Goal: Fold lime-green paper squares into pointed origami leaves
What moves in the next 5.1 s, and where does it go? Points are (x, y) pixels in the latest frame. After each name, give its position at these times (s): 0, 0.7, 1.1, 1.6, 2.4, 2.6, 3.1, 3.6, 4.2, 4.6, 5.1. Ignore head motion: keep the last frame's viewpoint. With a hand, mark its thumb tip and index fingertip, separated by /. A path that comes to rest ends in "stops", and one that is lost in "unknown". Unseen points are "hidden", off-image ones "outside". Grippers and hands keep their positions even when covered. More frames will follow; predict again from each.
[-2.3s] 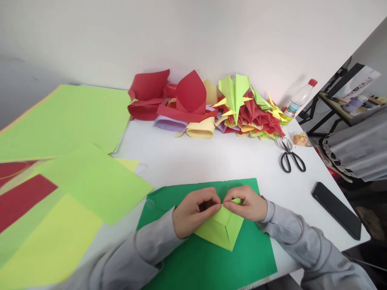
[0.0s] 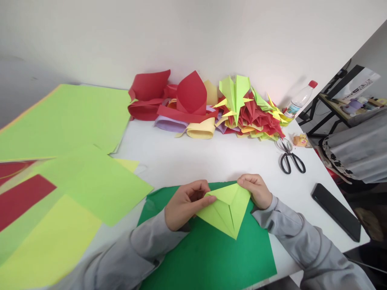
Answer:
folded lime-green paper: (227, 208) (223, 207) (227, 209) (226, 211) (226, 203) (228, 205) (224, 204) (223, 190) (218, 189) stops
left hand: (218, 196)/(206, 201) (214, 193)/(217, 194) (219, 199)/(217, 211) (221, 207)/(223, 194) (211, 210)/(225, 190) (214, 212)/(227, 188) (213, 199)/(220, 182) (211, 188)/(216, 177) (209, 194)/(212, 169) (211, 204)/(217, 190) (211, 205)/(202, 198)
right hand: (237, 181)/(238, 191) (231, 197)/(232, 196) (234, 184)/(239, 201) (231, 185)/(238, 201) (230, 189)/(234, 196) (231, 184)/(238, 197) (237, 192)/(233, 192) (238, 179)/(235, 176) (219, 217)/(216, 184) (223, 218)/(219, 181) (227, 221)/(222, 180)

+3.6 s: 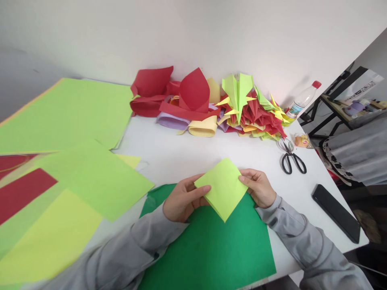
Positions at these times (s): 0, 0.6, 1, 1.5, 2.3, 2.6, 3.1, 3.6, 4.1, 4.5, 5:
left hand: (213, 186)/(217, 176) (210, 192)/(214, 167) (212, 203)/(218, 188) (212, 203)/(203, 196) (214, 204)/(212, 204) (215, 202)/(212, 204) (209, 204)/(215, 201) (208, 191)/(216, 187) (206, 180)/(206, 186) (207, 184)/(215, 181) (211, 183)/(217, 182)
right hand: (240, 178)/(236, 175) (220, 216)/(217, 182) (223, 217)/(220, 180) (227, 220)/(223, 179) (230, 223)/(219, 188) (230, 223)/(220, 188) (231, 202)/(221, 185) (229, 198)/(225, 179) (235, 184)/(230, 171) (235, 189)/(226, 187) (222, 198)/(214, 191)

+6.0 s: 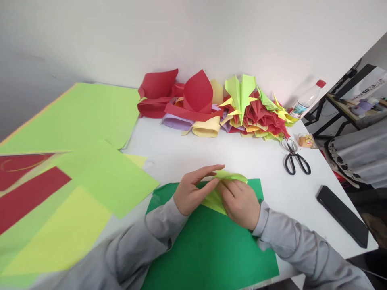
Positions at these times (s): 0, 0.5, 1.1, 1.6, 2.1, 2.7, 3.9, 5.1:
left hand: (219, 179)/(224, 169) (231, 169)/(236, 168) (223, 159)/(228, 162) (212, 180)/(222, 173) (210, 184)/(220, 177) (198, 192)/(211, 190) (208, 200)/(219, 183) (211, 198)/(220, 184)
right hand: (223, 193)/(216, 184) (220, 194)/(214, 190) (219, 195)/(213, 188) (219, 194)/(212, 184) (218, 195)/(210, 185) (218, 196)/(211, 185) (224, 191)/(216, 183) (226, 185)/(221, 182)

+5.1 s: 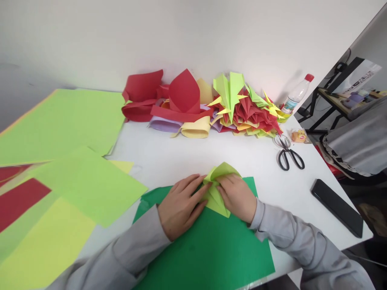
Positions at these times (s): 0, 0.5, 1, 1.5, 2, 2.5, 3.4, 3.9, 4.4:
left hand: (203, 199)/(212, 185) (206, 196)/(212, 188) (207, 187)/(215, 183) (210, 177)/(214, 175) (209, 177)/(212, 179) (208, 176)/(208, 181) (212, 176)/(215, 180) stops
right hand: (218, 186)/(213, 183) (220, 187)/(217, 184) (218, 191)/(216, 190) (217, 190)/(214, 189) (213, 195)/(211, 188) stops

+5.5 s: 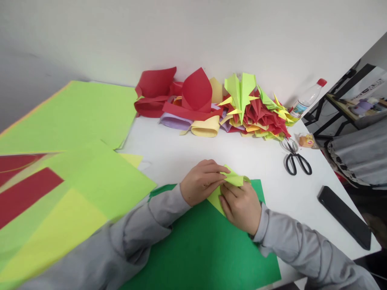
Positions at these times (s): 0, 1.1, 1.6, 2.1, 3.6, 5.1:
folded lime-green paper: (224, 185) (227, 185) (228, 184) (229, 184) (235, 181) (237, 181)
left hand: (224, 177)/(226, 183) (223, 178)/(230, 180) (224, 179)/(232, 180) (225, 181)/(236, 180) (232, 184)/(241, 183) (235, 179)/(242, 181)
right hand: (221, 196)/(219, 188) (221, 195)/(219, 190) (221, 195)/(221, 192) (221, 195)/(221, 195) stops

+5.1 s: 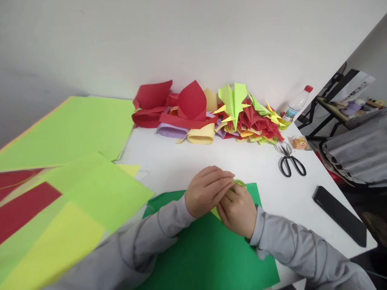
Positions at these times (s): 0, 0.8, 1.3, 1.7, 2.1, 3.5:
folded lime-green paper: (233, 185) (224, 190) (221, 191) (217, 193) stops
left hand: (230, 184)/(237, 185) (228, 172)/(233, 176) (230, 171)/(234, 176) (225, 178)/(225, 174) (211, 181)/(210, 188) (216, 181)/(218, 184)
right hand: (217, 200)/(219, 203) (217, 201)/(216, 195) (216, 202)/(216, 196) (217, 202)/(215, 193) stops

